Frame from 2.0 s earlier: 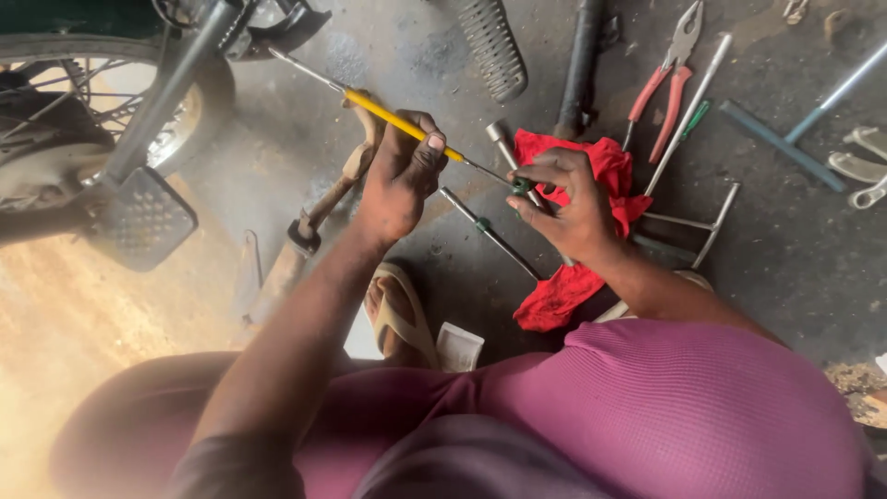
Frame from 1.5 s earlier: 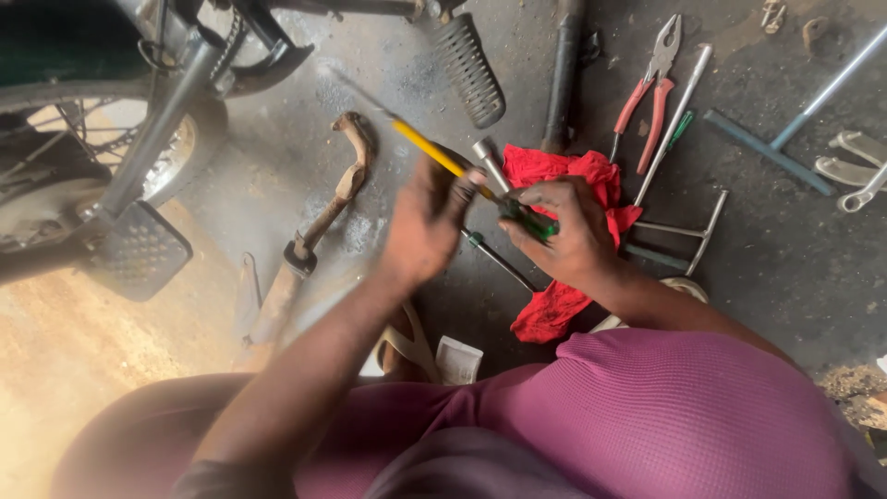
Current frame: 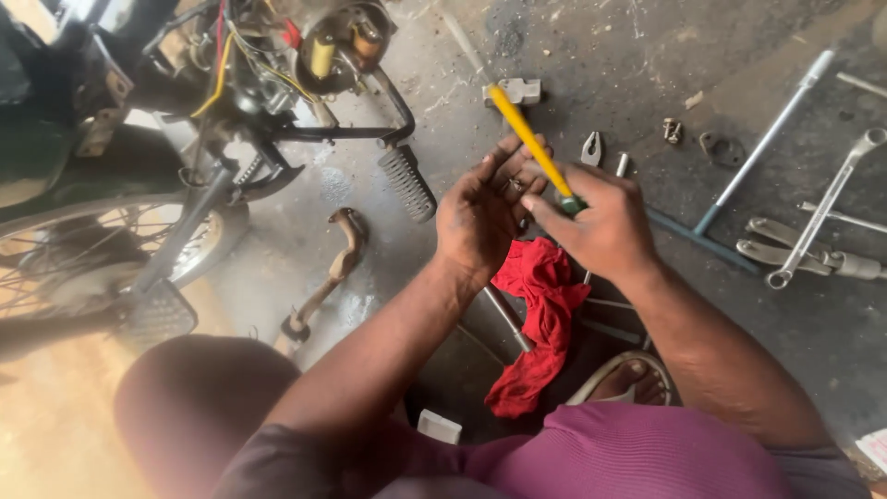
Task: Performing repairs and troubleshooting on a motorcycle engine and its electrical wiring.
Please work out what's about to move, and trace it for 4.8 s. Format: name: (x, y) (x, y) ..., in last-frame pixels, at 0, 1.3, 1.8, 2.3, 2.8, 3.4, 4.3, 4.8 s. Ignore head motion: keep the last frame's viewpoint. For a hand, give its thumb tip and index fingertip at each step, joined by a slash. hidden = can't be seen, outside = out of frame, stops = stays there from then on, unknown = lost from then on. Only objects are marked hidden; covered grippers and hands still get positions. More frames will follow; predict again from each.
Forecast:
yellow screwdriver shaft: (527, 136) (517, 181) (479, 148) (451, 111) (446, 102) (443, 99) (501, 119) (542, 131)
green screwdriver handle: (574, 207) (588, 237) (558, 212) (527, 173) (522, 163) (507, 171) (560, 192) (553, 197)
small metal screw: (516, 183) (414, 93) hidden hidden hidden hidden hidden hidden
left hand: (485, 158)/(519, 135) (397, 91)/(415, 81) (378, 59)/(394, 52) (364, 42)/(372, 26) (367, 40)/(369, 23) (398, 49)/(371, 20) (334, 104)/(353, 108) (448, 182)/(439, 179)
right hand: (535, 198)/(541, 172) (568, 244)/(570, 201) (534, 215)/(525, 175) (496, 177)/(491, 141) (491, 170)/(488, 130) (465, 184)/(491, 159) (539, 178)/(555, 160) (549, 197)/(556, 181)

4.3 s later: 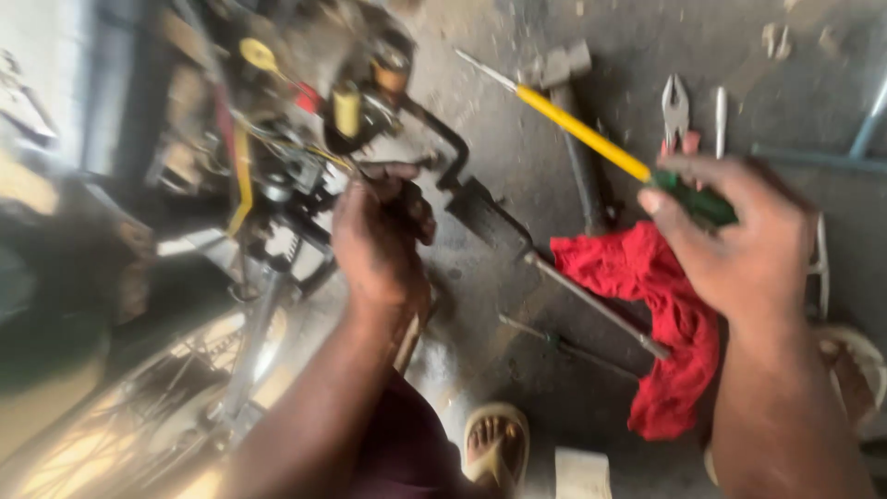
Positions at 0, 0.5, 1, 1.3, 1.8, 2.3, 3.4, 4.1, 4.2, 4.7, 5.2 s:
yellow screwdriver shaft: (579, 130) (611, 119) (660, 118) (590, 225) (577, 202) (524, 151) (498, 143) (521, 143) (613, 100) (501, 38) (493, 28)
green screwdriver handle: (693, 198) (650, 191) (696, 207) (734, 283) (714, 265) (643, 228) (603, 232) (628, 214) (653, 192) (584, 132) (569, 125)
small metal screw: hidden hidden hidden (434, 153) (420, 140) (368, 62) (364, 51) hidden hidden hidden hidden
left hand: (372, 182)/(396, 179) (501, 206)/(490, 204) (592, 319)/(594, 301) (452, 173)/(460, 155) (401, 141)/(420, 123) (376, 88)/(390, 69) (390, 97)/(365, 57) (372, 110)/(370, 75) (372, 125)/(389, 107) (519, 167)/(510, 142) (449, 164)/(468, 138)
right hand: (657, 188)/(671, 158) (647, 195)/(645, 172) (688, 210)/(684, 183) (693, 272)/(709, 237) (670, 264)/(676, 227) (608, 224)/(611, 179) (570, 225)/(572, 181) (597, 223)/(598, 184) (629, 201)/(633, 167) (524, 80)/(528, 55) (517, 65)/(523, 60)

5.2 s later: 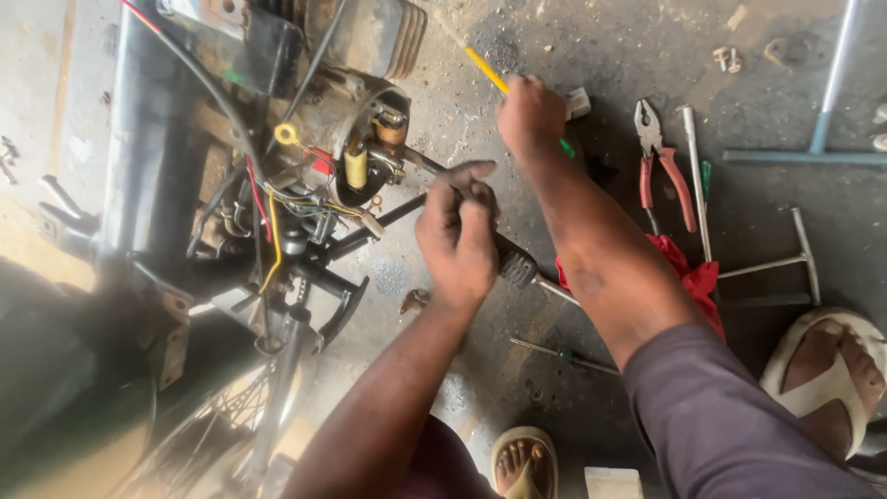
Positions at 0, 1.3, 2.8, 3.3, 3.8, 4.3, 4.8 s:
yellow screwdriver shaft: (485, 68) (541, 199) (478, 169) (493, 184) (498, 183) (504, 174) (548, 159)
green screwdriver handle: (565, 147) hidden hidden (572, 229) (608, 235) (590, 211) (647, 212)
left hand: (473, 194)/(487, 170) (421, 141)/(442, 138) (424, 146)/(383, 107) (425, 145)/(375, 120) (424, 136)/(381, 109) (416, 135)/(401, 113) (407, 150)/(373, 113)
right hand: (511, 99)/(516, 93) (598, 250)/(567, 202) (525, 206)/(493, 163) (529, 247)/(504, 185) (584, 236)/(591, 207) (580, 223)/(611, 195) (611, 219)/(623, 187)

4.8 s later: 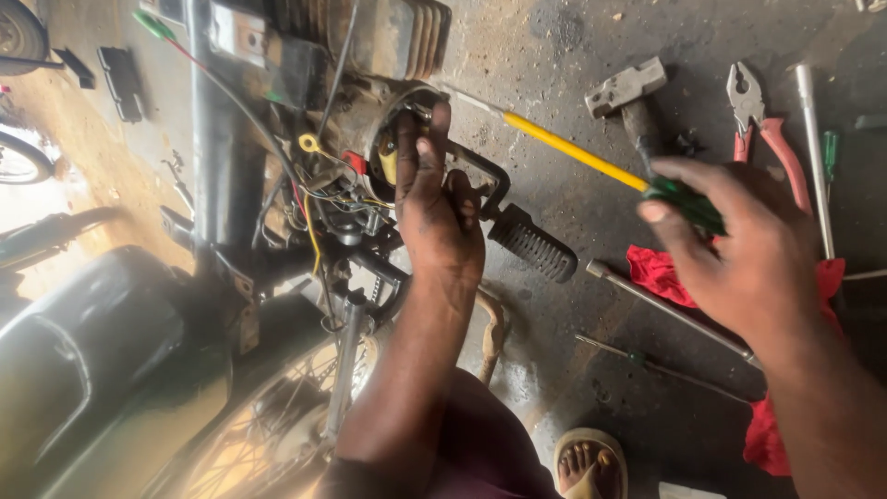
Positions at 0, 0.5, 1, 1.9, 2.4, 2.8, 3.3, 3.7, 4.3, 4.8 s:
yellow screwdriver shaft: (570, 148) (477, 239) (405, 323) (360, 359) (336, 404) (369, 373) (367, 380) (368, 387) (368, 396) (378, 392)
green screwdriver handle: (686, 202) (557, 258) (503, 357) (453, 406) (418, 442) (434, 417) (432, 419) (437, 426) (434, 437) (438, 436)
left hand: (426, 149)/(401, 115) (384, 227)/(452, 225) (326, 294)/(382, 310) (278, 327)/(351, 352) (269, 376)/(337, 411) (324, 338)/(374, 377) (319, 343)/(370, 383) (312, 350)/(368, 391) (317, 358)/(371, 396) (330, 348)/(371, 386)
right hand: (642, 211)/(658, 175) (512, 192)/(513, 182) (410, 117)/(411, 107) (521, 68)/(521, 63) (594, 156)/(591, 149) (477, 108)/(476, 93) (412, 107)/(418, 91) (401, 113)/(405, 94) (394, 108)/(401, 96) (398, 121)/(403, 111)

